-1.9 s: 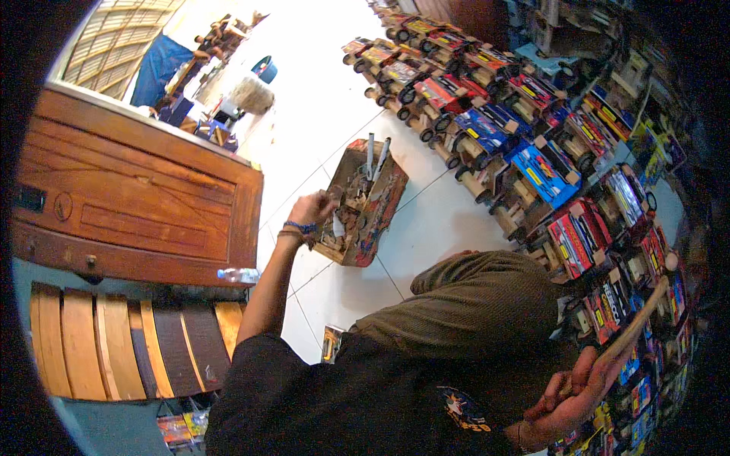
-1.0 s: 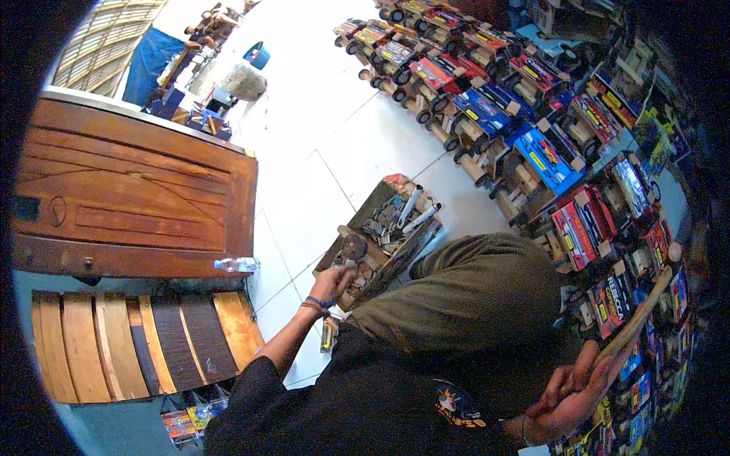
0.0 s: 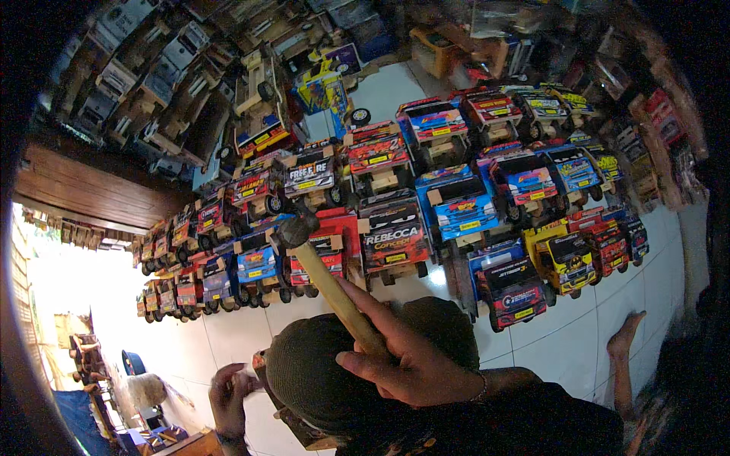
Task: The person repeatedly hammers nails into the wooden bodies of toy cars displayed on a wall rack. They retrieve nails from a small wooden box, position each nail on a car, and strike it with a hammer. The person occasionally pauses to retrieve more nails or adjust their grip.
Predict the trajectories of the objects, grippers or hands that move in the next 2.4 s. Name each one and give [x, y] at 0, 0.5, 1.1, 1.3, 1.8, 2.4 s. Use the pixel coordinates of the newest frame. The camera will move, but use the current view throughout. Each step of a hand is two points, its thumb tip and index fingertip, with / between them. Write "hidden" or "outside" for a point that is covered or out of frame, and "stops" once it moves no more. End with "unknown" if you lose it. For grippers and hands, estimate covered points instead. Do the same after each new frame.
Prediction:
wooden-handled hammer: [328, 287] [564, 292] [605, 252] [588, 215] [480, 133] [454, 128]
left hand: [243, 377]/[240, 363] [395, 170]/[402, 150] [413, 109]/[413, 111] stops
right hand: [342, 361]/[348, 277] [532, 343]/[557, 289] [584, 284]/[607, 259] [571, 245]/[592, 211] [490, 163]/[493, 123] [469, 156]/[459, 121]

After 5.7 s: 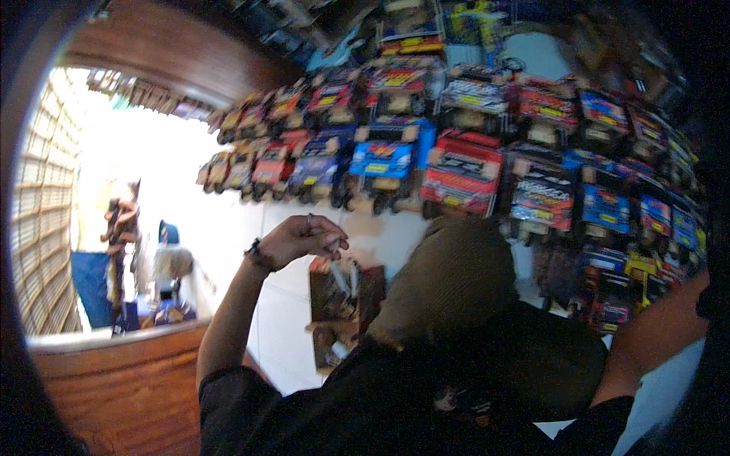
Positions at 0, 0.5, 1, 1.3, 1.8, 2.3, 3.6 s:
wooden-handled hammer: hidden hidden hidden hidden [700, 150] [662, 146] [660, 136]
left hand: [331, 237]/[339, 240] [482, 131]/[484, 131] [631, 99]/[628, 97] [623, 103]/[622, 105] [624, 106]/[624, 106] [622, 107]/[620, 107] [623, 102]/[616, 97]

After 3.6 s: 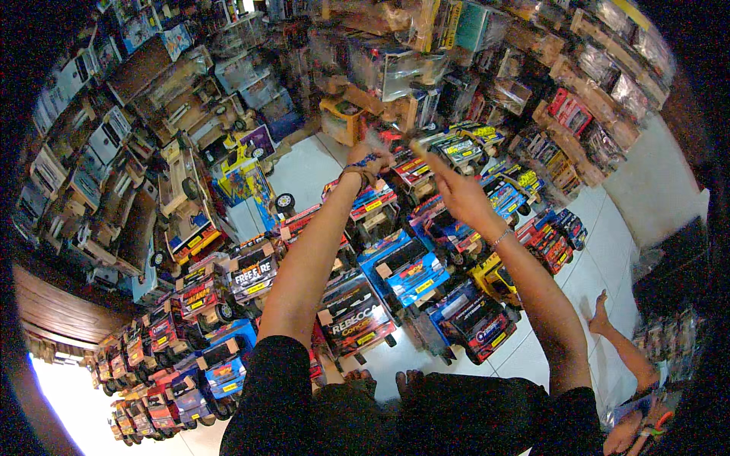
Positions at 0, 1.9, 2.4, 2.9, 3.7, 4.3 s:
wooden-handled hammer: [431, 162] hidden hidden [490, 96] [543, 95] [545, 185]
small metal nail: hidden hidden hidden [233, 383] [325, 293] hidden
left hand: [388, 157]/[380, 158] outside outside [222, 392]/[223, 372] [315, 304]/[314, 275] [366, 290]/[375, 269]

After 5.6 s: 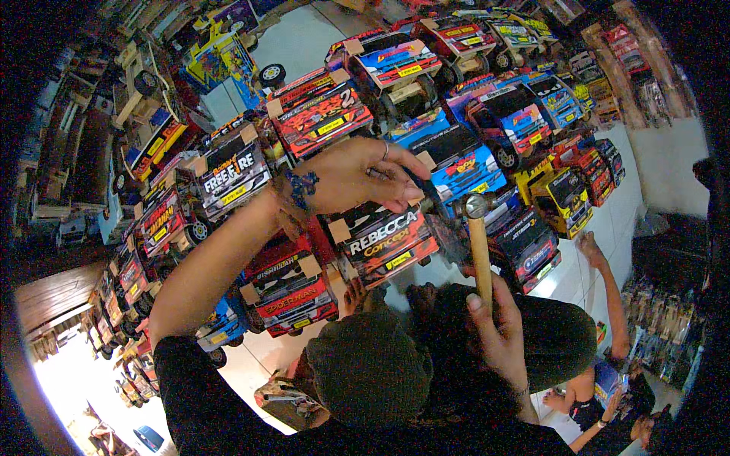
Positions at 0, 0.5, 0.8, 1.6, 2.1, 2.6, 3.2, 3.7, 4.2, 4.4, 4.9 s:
wooden-handled hammer: [481, 260] [479, 260] [477, 260] [481, 252] [489, 246] [466, 254] [435, 261] [476, 254] [639, 218] [615, 210] [560, 196]
left hand: [420, 189]/[422, 187] [412, 188]/[412, 185] [413, 190]/[414, 185] [415, 189]/[413, 185] [415, 190]/[415, 184] [418, 191]/[415, 184] [418, 193]/[413, 186] [417, 194]/[413, 185] [362, 170]/[347, 155] [245, 413]/[257, 401] [304, 398]/[303, 399]
right hand: [470, 299]/[472, 272] [469, 297]/[469, 272] [467, 299]/[473, 273] [481, 306]/[488, 263] [486, 306]/[493, 269] [480, 305]/[489, 264] [469, 329]/[462, 288] [486, 309]/[494, 270] [638, 258]/[651, 207] [576, 242]/[582, 185] [575, 232]/[572, 190]

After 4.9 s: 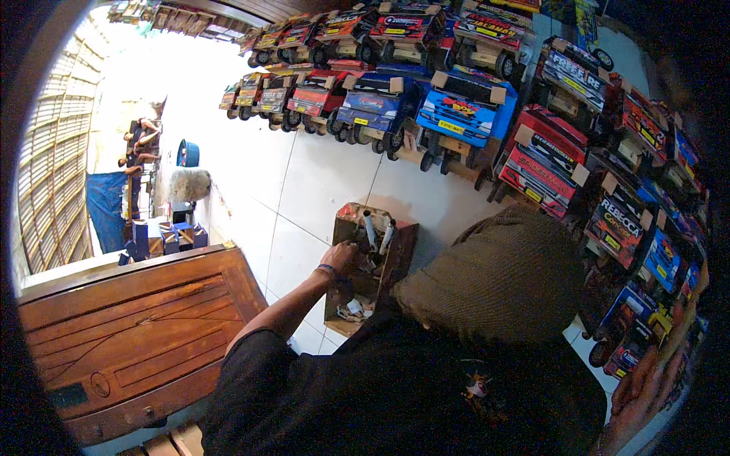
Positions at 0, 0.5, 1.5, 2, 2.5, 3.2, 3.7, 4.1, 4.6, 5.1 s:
wooden-handled hammer: [678, 336] [682, 347] hidden hidden [705, 305] [711, 220] [705, 201] [703, 202] [709, 204] [711, 205]

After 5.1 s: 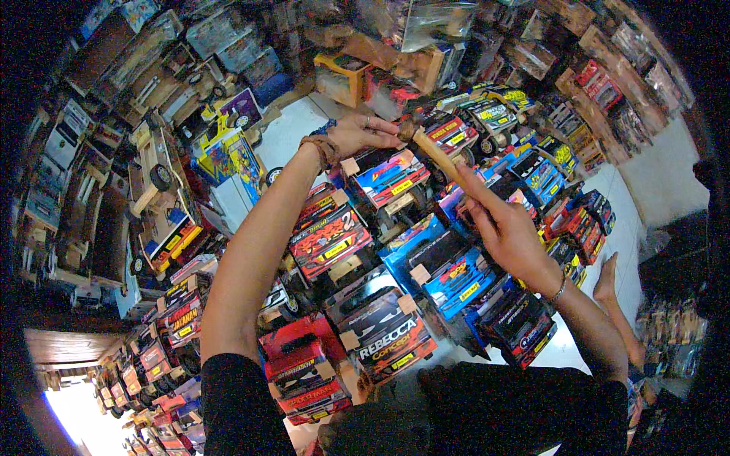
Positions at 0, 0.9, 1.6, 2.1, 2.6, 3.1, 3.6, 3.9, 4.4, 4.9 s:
wooden-handled hammer: [445, 163] [459, 144] [444, 163] [458, 140] [468, 131] [494, 145] [602, 289] hidden hidden hidden
left hand: [397, 144]/[398, 137] [402, 141]/[405, 134] [402, 137]/[404, 126] [406, 133]/[409, 127] [408, 129]/[409, 121] [407, 125]/[408, 121] [359, 116]/[349, 114] [348, 264]/[345, 239] outside outside
right hand: [474, 207]/[464, 169] [479, 195]/[472, 154] [478, 197]/[465, 160] [481, 186]/[473, 150] [491, 173]/[485, 141] [522, 186]/[513, 151] [589, 299]/[591, 292] [514, 336]/[516, 328] [395, 438]/[395, 433] outside

